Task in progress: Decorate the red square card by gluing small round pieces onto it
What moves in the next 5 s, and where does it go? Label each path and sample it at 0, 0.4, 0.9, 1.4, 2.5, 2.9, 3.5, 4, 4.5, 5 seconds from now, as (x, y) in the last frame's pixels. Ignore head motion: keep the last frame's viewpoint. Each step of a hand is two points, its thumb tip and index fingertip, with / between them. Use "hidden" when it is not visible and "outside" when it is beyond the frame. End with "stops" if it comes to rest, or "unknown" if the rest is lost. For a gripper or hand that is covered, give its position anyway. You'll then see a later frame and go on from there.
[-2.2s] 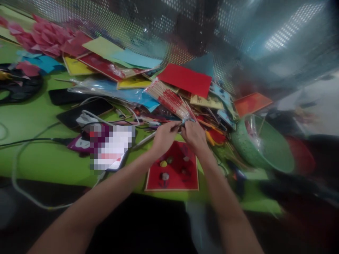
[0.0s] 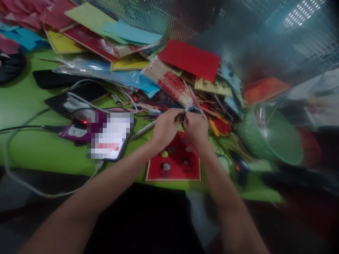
left hand: (178, 118)/(186, 112) (181, 115)/(187, 111) (182, 114)/(187, 110) (181, 114)/(186, 110) (183, 110)/(184, 106) (184, 112)/(185, 110) (186, 116)/(189, 108) (183, 119)/(190, 109) (178, 121)/(190, 112) (178, 120)/(189, 110)
right hand: (185, 117)/(183, 121) (188, 116)/(187, 124) (185, 113)/(185, 109) (185, 113)/(186, 113) (192, 110)/(190, 109) (184, 114)/(186, 111) (187, 108)/(190, 110) (183, 115)/(186, 116) stops

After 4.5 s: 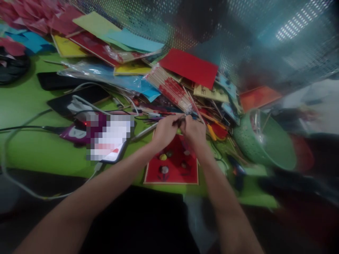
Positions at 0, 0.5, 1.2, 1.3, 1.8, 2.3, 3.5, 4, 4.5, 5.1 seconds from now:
left hand: (177, 125)/(189, 116) (177, 124)/(188, 115) (178, 123)/(188, 114) (178, 123)/(188, 114) (178, 124)/(188, 114) (178, 124)/(188, 115) (178, 124)/(188, 116) (177, 121)/(186, 113) (181, 122)/(188, 115) (189, 120)/(190, 117)

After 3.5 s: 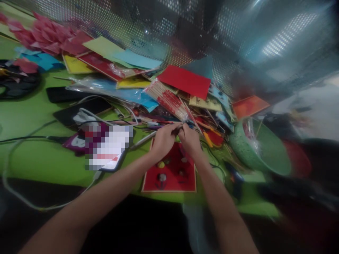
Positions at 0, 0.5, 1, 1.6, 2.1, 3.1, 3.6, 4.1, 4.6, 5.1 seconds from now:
left hand: (175, 132)/(184, 125) (174, 129)/(182, 122) (178, 130)/(185, 123) (185, 128)/(186, 125) (185, 128)/(186, 127) (179, 128)/(184, 127) (180, 127)/(184, 126) (181, 128)/(181, 126) (179, 128)/(181, 124) (180, 120)/(178, 125)
right hand: (181, 129)/(180, 130) (180, 128)/(179, 128) (184, 129)/(183, 134) (185, 129)/(185, 133) (186, 128)/(187, 132) (183, 127)/(184, 128) (188, 123)/(189, 123) (181, 127)/(183, 127) (183, 127)/(182, 127) (182, 124)/(181, 126)

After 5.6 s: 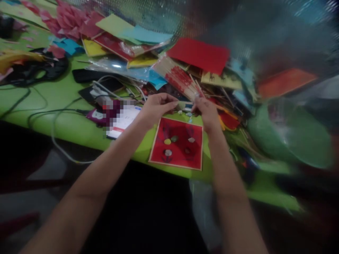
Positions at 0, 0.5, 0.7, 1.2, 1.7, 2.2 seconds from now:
small grey-green pebble-like piece: (180, 106) (163, 139) (162, 141) (160, 143) (160, 142) (160, 138)
left hand: (180, 106)/(178, 105) (163, 136)/(161, 136) (161, 137)/(160, 138) (158, 141)/(159, 136) (161, 146)/(160, 140) (161, 142)/(159, 136)

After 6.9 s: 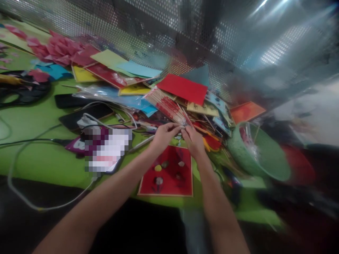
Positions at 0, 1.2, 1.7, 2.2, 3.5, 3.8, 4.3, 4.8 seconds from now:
right hand: (181, 131)/(184, 137) (185, 130)/(184, 138) (185, 129)/(183, 137) (185, 129)/(185, 125) (185, 128)/(184, 130) (185, 130)/(184, 132) (185, 128)/(186, 127) (183, 129)/(183, 129)

